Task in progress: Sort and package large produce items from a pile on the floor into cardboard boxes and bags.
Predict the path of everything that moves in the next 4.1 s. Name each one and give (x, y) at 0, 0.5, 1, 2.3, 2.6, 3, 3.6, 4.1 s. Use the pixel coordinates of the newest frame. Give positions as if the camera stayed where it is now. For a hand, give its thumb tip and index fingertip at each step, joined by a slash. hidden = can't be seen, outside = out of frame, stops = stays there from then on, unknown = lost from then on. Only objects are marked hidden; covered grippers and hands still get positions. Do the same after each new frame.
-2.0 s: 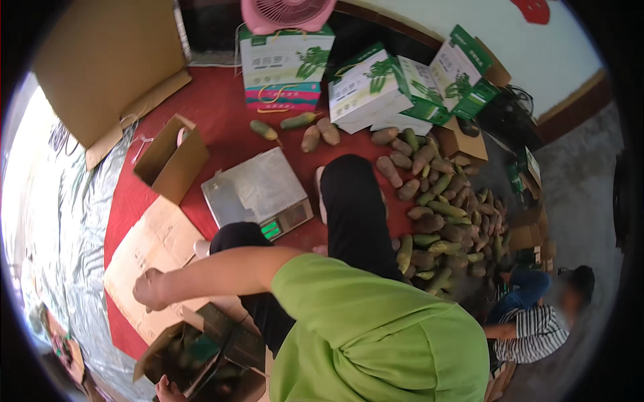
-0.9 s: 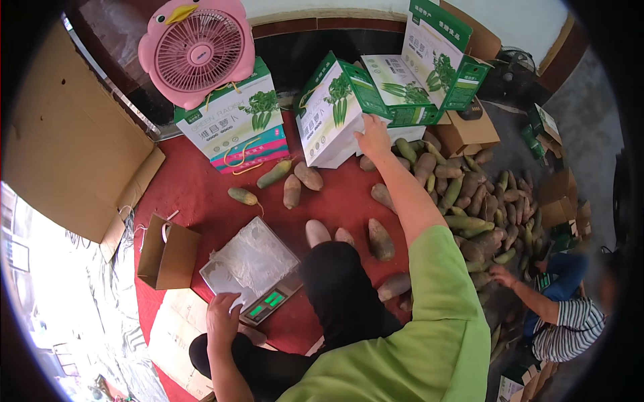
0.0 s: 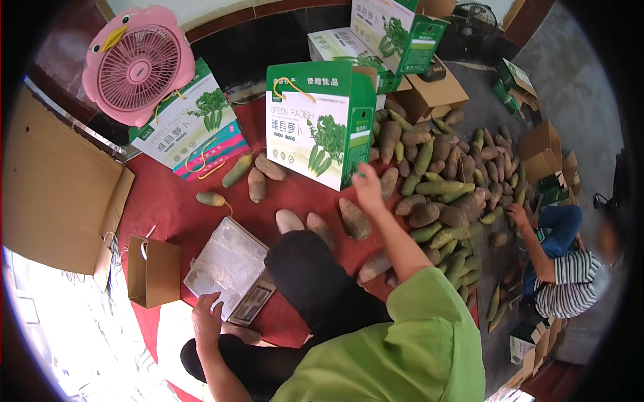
green and white radish gift box with yellow handles: (320, 121) (327, 140) (328, 140) (181, 244) (191, 277) (192, 272) (203, 272) (199, 274)
left hand: (219, 306)/(218, 296) (215, 311)/(213, 302) (218, 310)/(216, 301) (182, 319)/(146, 315) (191, 322)/(176, 307) (187, 319)/(181, 316) (184, 320)/(180, 320) (188, 321)/(184, 321)
right hand: (354, 176)/(359, 162) (376, 163)/(375, 159) (376, 159)/(372, 160) (252, 198)/(239, 194) (242, 227)/(235, 225) (309, 234)/(306, 230) (353, 283)/(350, 282) (401, 264)/(414, 257)

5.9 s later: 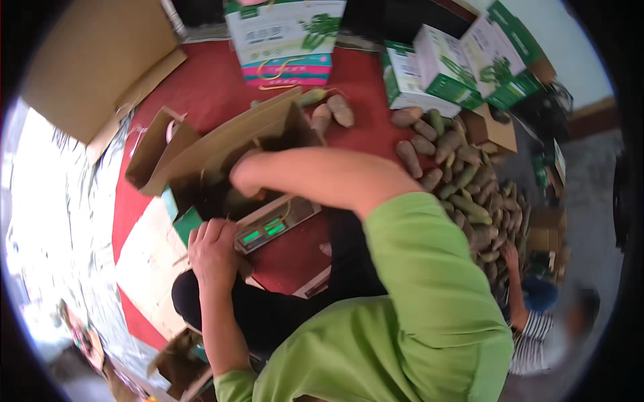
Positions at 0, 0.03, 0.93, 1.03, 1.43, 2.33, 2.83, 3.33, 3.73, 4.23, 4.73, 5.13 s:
green and white radish gift box with yellow handles: (238, 169) (239, 167) (259, 164) (258, 164) (256, 164) (262, 168) (253, 172) (249, 179) (247, 182) (247, 182) (262, 165) (259, 165)
thick brown radish: (449, 222) (449, 222) (449, 222) (449, 222) (449, 222) (443, 223) (439, 201) (313, 139) (264, 173) hidden hidden hidden
left hand: (234, 235)/(236, 226) (233, 235)/(235, 227) (218, 224)/(218, 219) (217, 224)/(216, 219) (212, 222)/(210, 219) (211, 231)/(210, 228) (227, 239)/(230, 231) (239, 243)/(240, 235) (240, 247)/(243, 238) (227, 232)/(229, 225) (217, 223)/(216, 219) (211, 226)/(211, 221)
right hand: (268, 194)/(258, 185) (264, 196)/(255, 189) (388, 197)/(387, 190) (387, 227)/(386, 222) (402, 261)/(402, 258) (440, 228)/(453, 216) (443, 210)/(458, 195) (342, 157)/(336, 104) (274, 174)/(262, 152) (281, 121)/(283, 106) (394, 253)/(395, 250) (428, 249)/(429, 244)

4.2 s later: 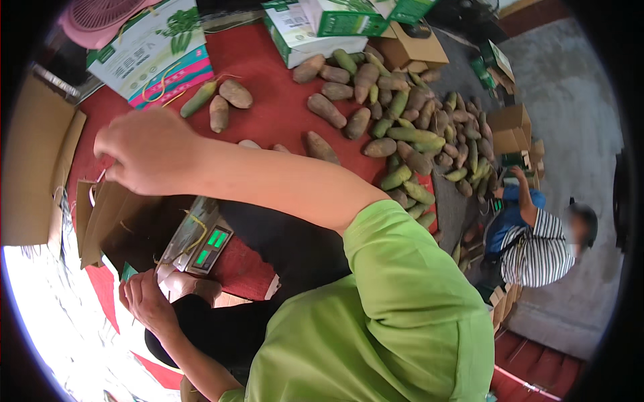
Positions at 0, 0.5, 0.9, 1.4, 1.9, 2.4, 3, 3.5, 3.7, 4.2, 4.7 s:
green and white radish gift box with yellow handles: (151, 223) (159, 198) (157, 199) (161, 201) (162, 196) (153, 202) (151, 217) (146, 203) (151, 208) stops
stubby green radish: (395, 178) (395, 178) (399, 176) (398, 175) (384, 167) (340, 99) (128, 207) hidden hidden hidden hidden
left hand: (154, 278)/(151, 272) (144, 274)/(141, 270) (141, 279)/(139, 274) (141, 284)/(137, 282) (146, 285)/(143, 281) (148, 266)/(143, 251) (149, 280)/(131, 274) (141, 279)/(127, 274) (134, 276)/(123, 271) (109, 271)/(106, 270) (103, 272)/(99, 270)
right hand: (123, 169)/(120, 154) (346, 214)/(346, 210) (384, 195)/(383, 189) (388, 185)/(386, 179) (381, 183)/(386, 165) (346, 115)/(351, 83) (156, 215)/(131, 187) (131, 238)/(118, 226) (136, 168)/(127, 147) (335, 234)/(336, 232) (376, 220)/(375, 218)

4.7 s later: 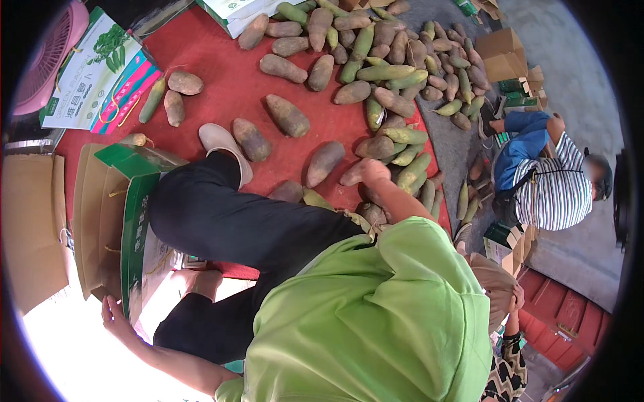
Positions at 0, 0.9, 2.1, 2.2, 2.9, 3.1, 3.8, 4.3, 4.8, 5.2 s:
long green radish: (414, 171) (416, 175) (124, 88) (99, 145) hidden hidden hidden hidden hidden (158, 218)
green radish with a yellowish patch: hidden hidden hidden hidden hidden hidden (395, 147) (388, 140) (386, 157) (334, 143)
right hand: (366, 171)/(365, 169) (401, 161)/(402, 161) outside (74, 90)/(75, 87) (265, 136)/(262, 128) (291, 185)/(290, 178) (310, 179)/(311, 174) (378, 145)/(381, 136) (377, 152)/(379, 154) (342, 108)/(340, 118)

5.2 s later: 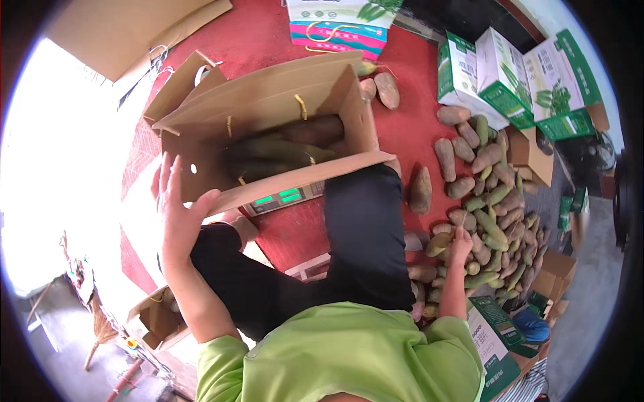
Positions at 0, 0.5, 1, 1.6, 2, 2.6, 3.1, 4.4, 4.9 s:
green radish with a yellowish patch: (439, 243) (468, 123) (303, 124) hidden hidden (288, 146) stops
tapered brown radish: (422, 272) (422, 272) (422, 272) (422, 272) (422, 272) (422, 272) (422, 272) (417, 273) (432, 207)
left hand: (208, 193)/(177, 158) (216, 197)/(180, 159) (217, 196)/(179, 160) (216, 203)/(183, 157) (216, 200)/(183, 156) (187, 170)/(170, 148) (160, 164)/(153, 151) (159, 160)/(153, 148) (231, 210)/(229, 200)
right hand: (460, 227)/(452, 230) (573, 140)/(554, 148) (269, 108)/(276, 109) (258, 150)/(258, 149) (252, 166)/(250, 162) (240, 78)/(240, 62) (435, 190)/(435, 182) (399, 294)/(411, 275) (429, 233)/(443, 216)

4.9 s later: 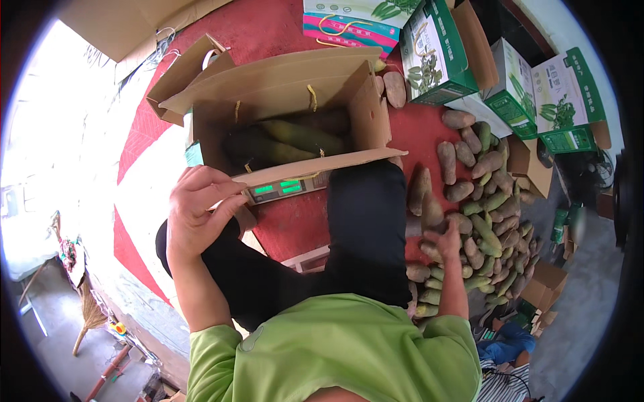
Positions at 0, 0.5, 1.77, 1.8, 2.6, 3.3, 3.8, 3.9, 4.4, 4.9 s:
tapered brown radish: (432, 209) (326, 98) (326, 118) stops
left hand: (238, 197)/(238, 186) (240, 198)/(240, 187) (187, 151)/(190, 140) (184, 153)/(187, 142) (185, 141)/(188, 130) (174, 151)/(176, 138) (170, 144)/(174, 134) (175, 140)/(178, 131) (167, 138)/(169, 128) (161, 136)/(162, 128)
right hand: (427, 234)/(442, 219) (364, 135)/(365, 79) (374, 243)/(378, 246) (371, 242)/(377, 246) (376, 238)/(376, 238) (375, 239)/(373, 237) (383, 239)/(384, 237) (387, 241)/(390, 238) (417, 247)/(420, 244) (453, 268)/(466, 273)

